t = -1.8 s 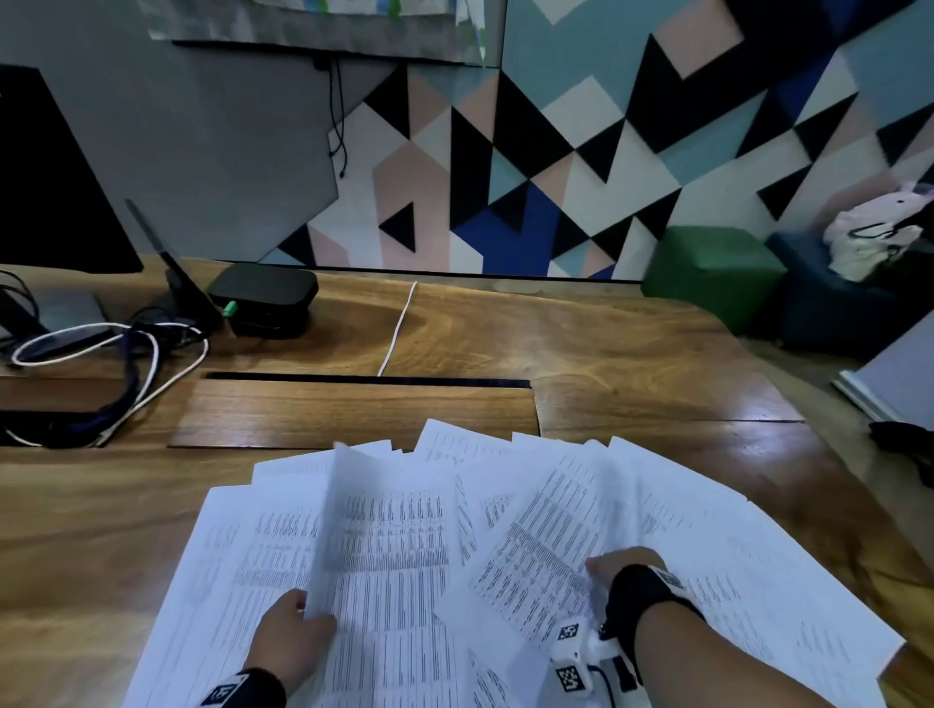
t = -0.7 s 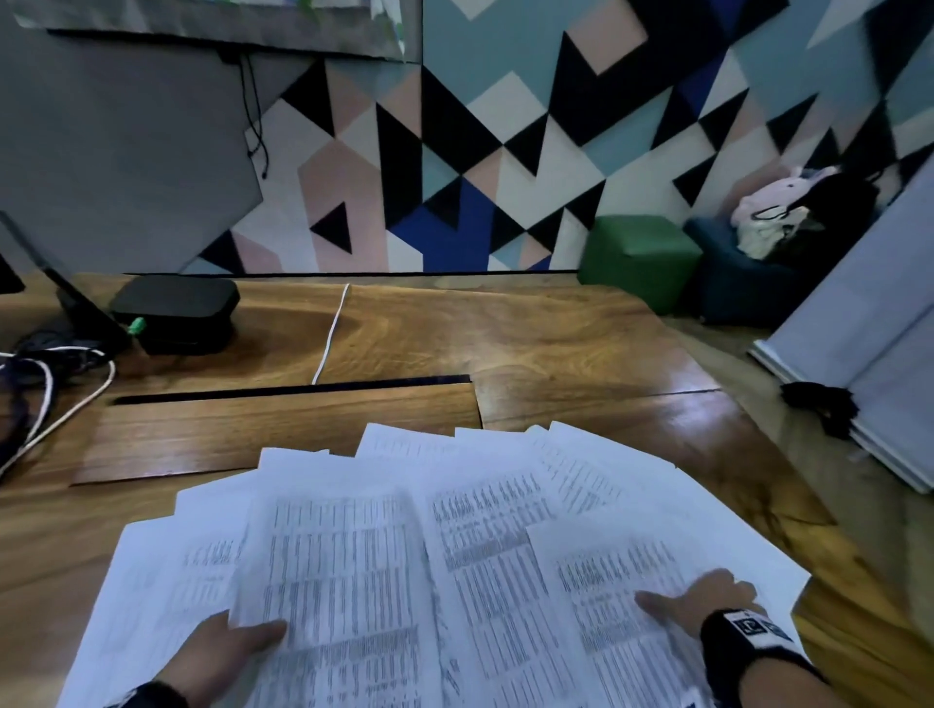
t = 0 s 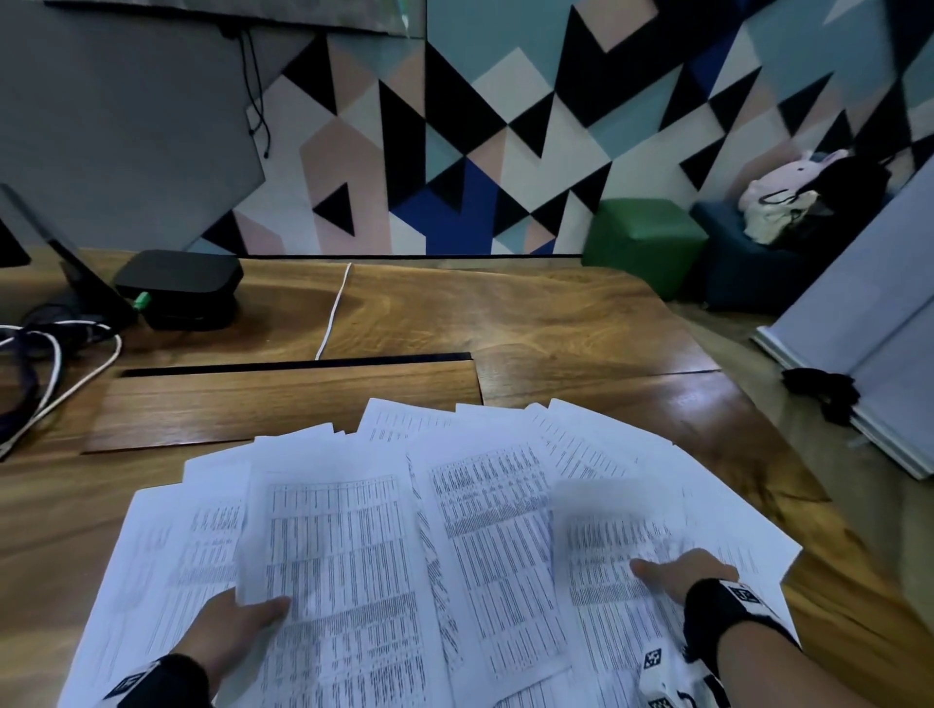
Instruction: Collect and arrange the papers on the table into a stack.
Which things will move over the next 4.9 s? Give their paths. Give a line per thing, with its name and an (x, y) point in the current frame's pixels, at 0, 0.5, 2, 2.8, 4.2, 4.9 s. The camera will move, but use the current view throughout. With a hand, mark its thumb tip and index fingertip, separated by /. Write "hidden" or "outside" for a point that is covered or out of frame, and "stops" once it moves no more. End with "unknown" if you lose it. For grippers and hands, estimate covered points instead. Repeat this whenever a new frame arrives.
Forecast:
printed white paper sheets: (416, 562) (409, 597) (400, 592) (411, 595) (388, 590) (421, 599)
left hand: (288, 600)/(285, 606) (294, 584)/(292, 584) (295, 584)/(291, 603) (295, 586)/(290, 607) (267, 594)/(271, 595) (318, 557)/(338, 568)
right hand: (623, 561)/(675, 585) (570, 519)/(596, 524) (578, 532)/(634, 549) (629, 559)/(654, 564) (596, 534)/(596, 523) (473, 536)/(503, 522)

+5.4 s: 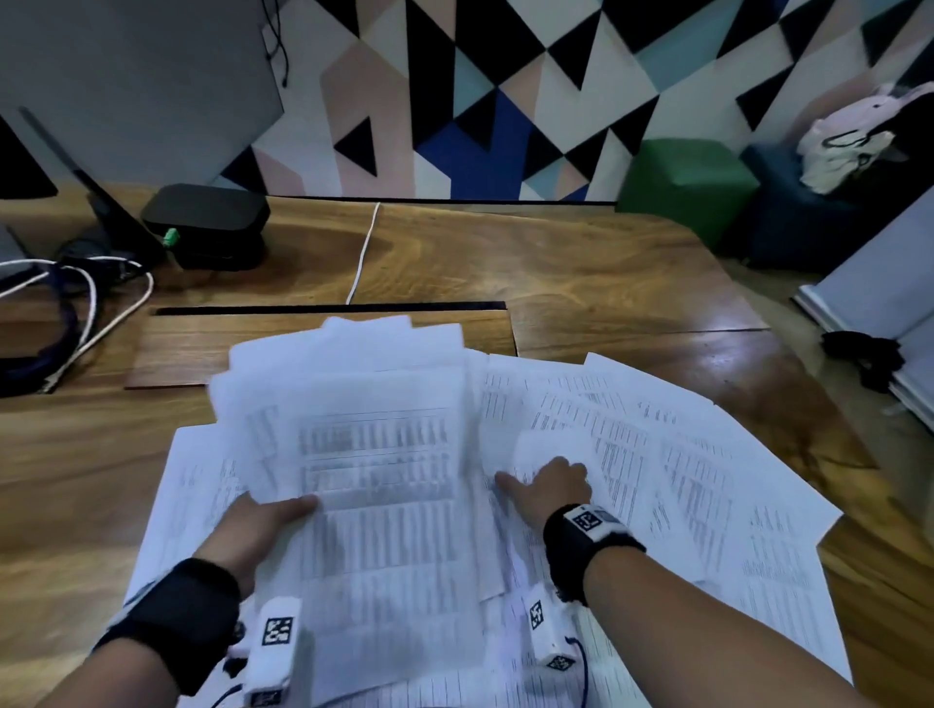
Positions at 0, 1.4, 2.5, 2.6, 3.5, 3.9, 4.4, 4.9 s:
printed white paper sheets: (416, 518) (405, 533) (452, 530) (445, 529) (429, 528) (411, 525) (410, 520) (416, 505)
left hand: (318, 504)/(314, 494) (289, 531)/(288, 527) (372, 517)/(370, 517) (351, 517)/(349, 514) (314, 535)/(305, 543) (313, 542)/(305, 541) (310, 517)/(306, 512) (360, 495)/(343, 504)
right hand: (493, 468)/(547, 471) (532, 456)/(527, 454) (570, 459)/(612, 462) (605, 478)/(675, 485) (519, 479)/(544, 489) (497, 491)/(496, 490) (616, 394)/(603, 378) (617, 347)/(598, 335)

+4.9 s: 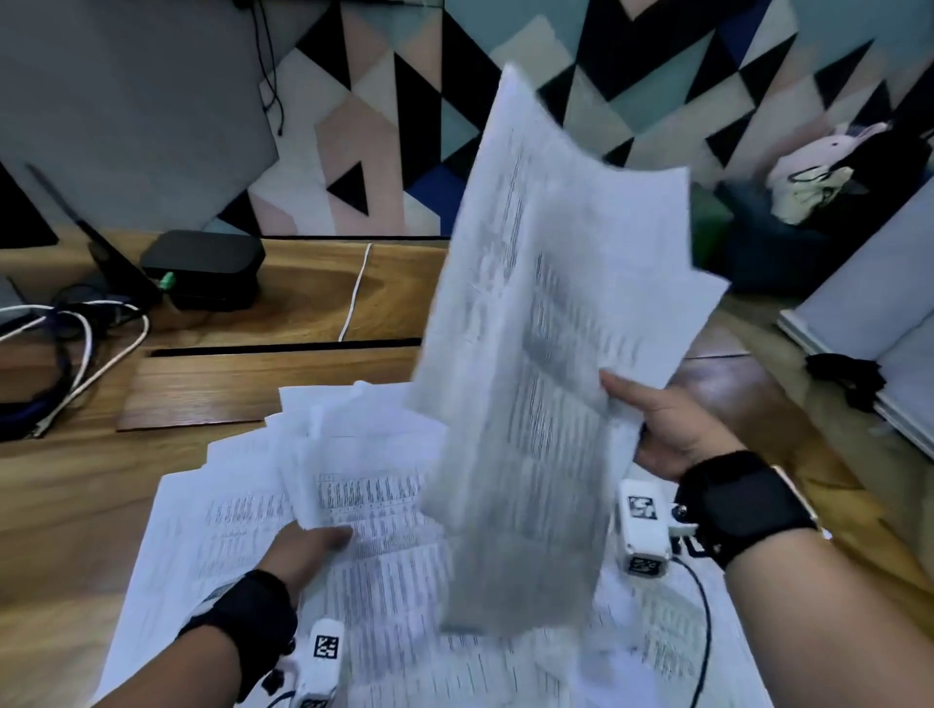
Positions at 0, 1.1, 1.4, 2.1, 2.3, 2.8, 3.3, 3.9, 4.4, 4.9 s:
printed white paper sheets: (409, 540) (447, 559) (446, 537) (405, 545) (410, 548) (423, 548) (439, 561) stops
left hand: (353, 532)/(335, 542) (362, 569)/(370, 575) (378, 550)/(382, 543) (305, 556)/(300, 542) (310, 561)/(304, 545) (330, 565)/(320, 554) (344, 568)/(337, 562) (347, 571)/(344, 565) stops
right hand: (598, 379)/(580, 367) (528, 567)/(553, 584) (520, 510)/(539, 530) (653, 562)/(678, 578) (654, 569)/(718, 592) (742, 595)/(771, 610) (731, 606)/(766, 617) (705, 592)/(709, 600) (643, 572)/(642, 563) (574, 526)/(576, 523)

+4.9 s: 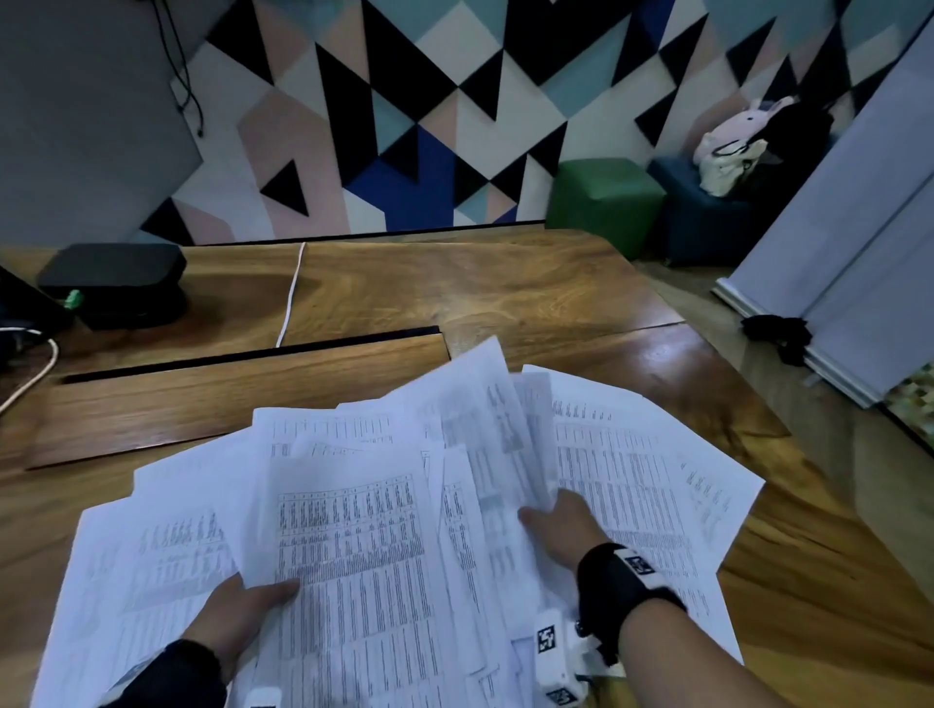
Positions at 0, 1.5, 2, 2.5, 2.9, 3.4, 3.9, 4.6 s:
printed white paper sheets: (394, 555) (377, 544) (385, 540) (384, 536) (382, 536) (375, 548) (365, 557) (361, 558)
left hand: (297, 586)/(297, 579) (281, 568)/(277, 557) (288, 575)/(284, 568) (289, 579)/(287, 570) (285, 584)/(284, 572) (284, 577)/(282, 567) (287, 588)/(283, 573) (288, 585)/(286, 574)
right hand: (526, 505)/(528, 502) (616, 514)/(699, 536) (655, 527)/(673, 537) (628, 536)/(654, 522) (631, 525)/(651, 520) (560, 488)/(610, 498) (546, 482)/(592, 500) (493, 502)/(504, 495)

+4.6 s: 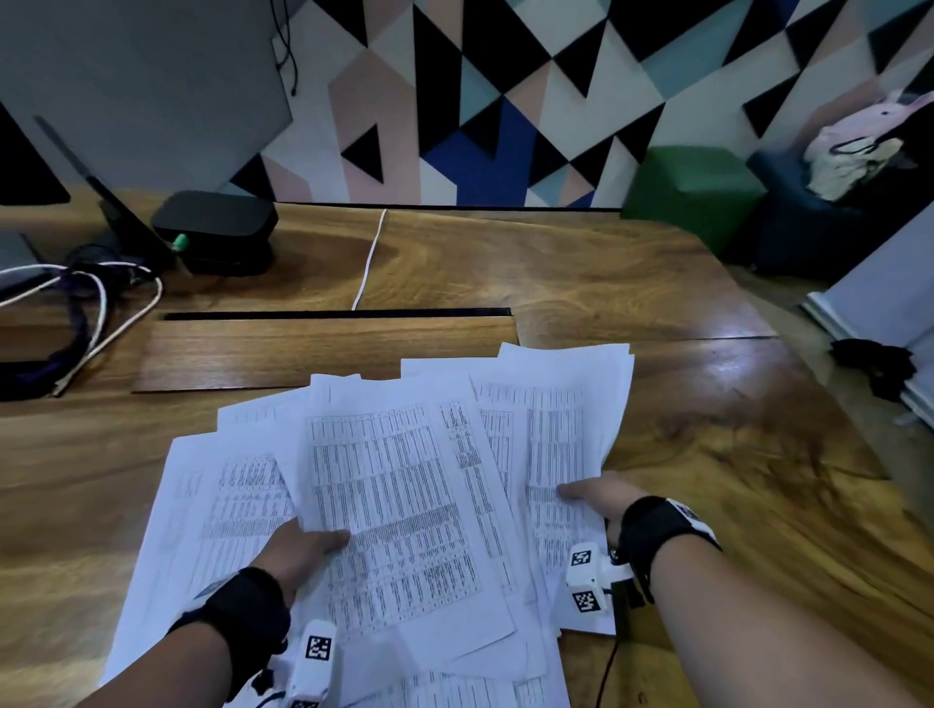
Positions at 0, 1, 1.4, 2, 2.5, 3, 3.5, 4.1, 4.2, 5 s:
printed white paper sheets: (416, 526) (448, 518) (437, 522) (279, 400) (291, 402) (303, 422) (314, 480) (320, 514) (328, 501) (372, 526)
left hand: (347, 537)/(345, 526) (350, 486)/(346, 495) (397, 515)/(389, 507) (227, 408)/(227, 380) (225, 395)/(230, 369) (242, 419)/(247, 394) (241, 451)/(245, 435) (244, 489)/(252, 478) (241, 478)/(263, 466) (303, 523)/(299, 513)
right hand: (551, 495)/(560, 489) (541, 535)/(539, 523) (511, 516)/(525, 513) (318, 478)/(312, 563) (444, 624)/(432, 533) (483, 510)/(568, 488) (455, 516)/(473, 508) (471, 496)/(471, 490) (521, 491)/(515, 482) (697, 319)/(701, 308)

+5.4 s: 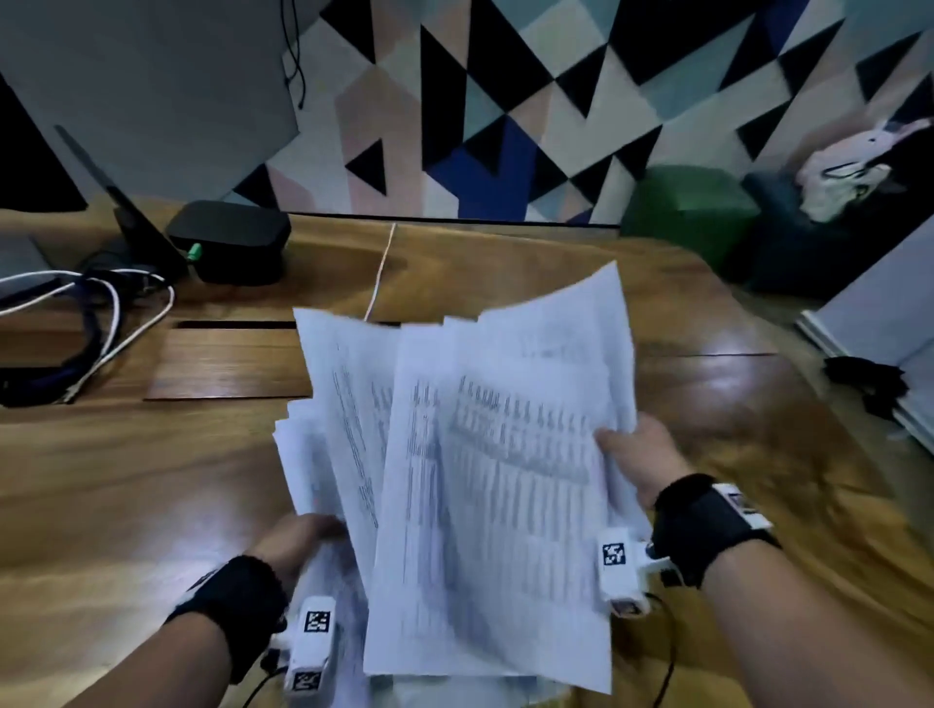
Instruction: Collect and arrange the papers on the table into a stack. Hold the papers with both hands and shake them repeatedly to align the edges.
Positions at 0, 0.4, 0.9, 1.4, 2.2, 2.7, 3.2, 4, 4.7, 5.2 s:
printed white paper sheets: (467, 504) (444, 529) (427, 546) (435, 534) (453, 418) (439, 530) (450, 490) (467, 395) (474, 330) (473, 424)
left hand: (345, 532)/(352, 527) (372, 518)/(369, 513) (356, 542)/(354, 530) (391, 515)/(381, 507) (374, 397)/(395, 387) (384, 541)/(382, 529) (397, 490)/(393, 487) (372, 432)/(366, 412) (351, 372)/(331, 350) (372, 447)/(363, 435)
right hand: (596, 433)/(589, 421) (538, 482)/(531, 484) (680, 382)/(672, 384) (503, 518)/(508, 504) (486, 580)/(479, 541) (517, 499)/(536, 502) (511, 499)/(511, 484) (540, 444)/(544, 425) (595, 364)/(602, 347) (551, 492)/(556, 484)

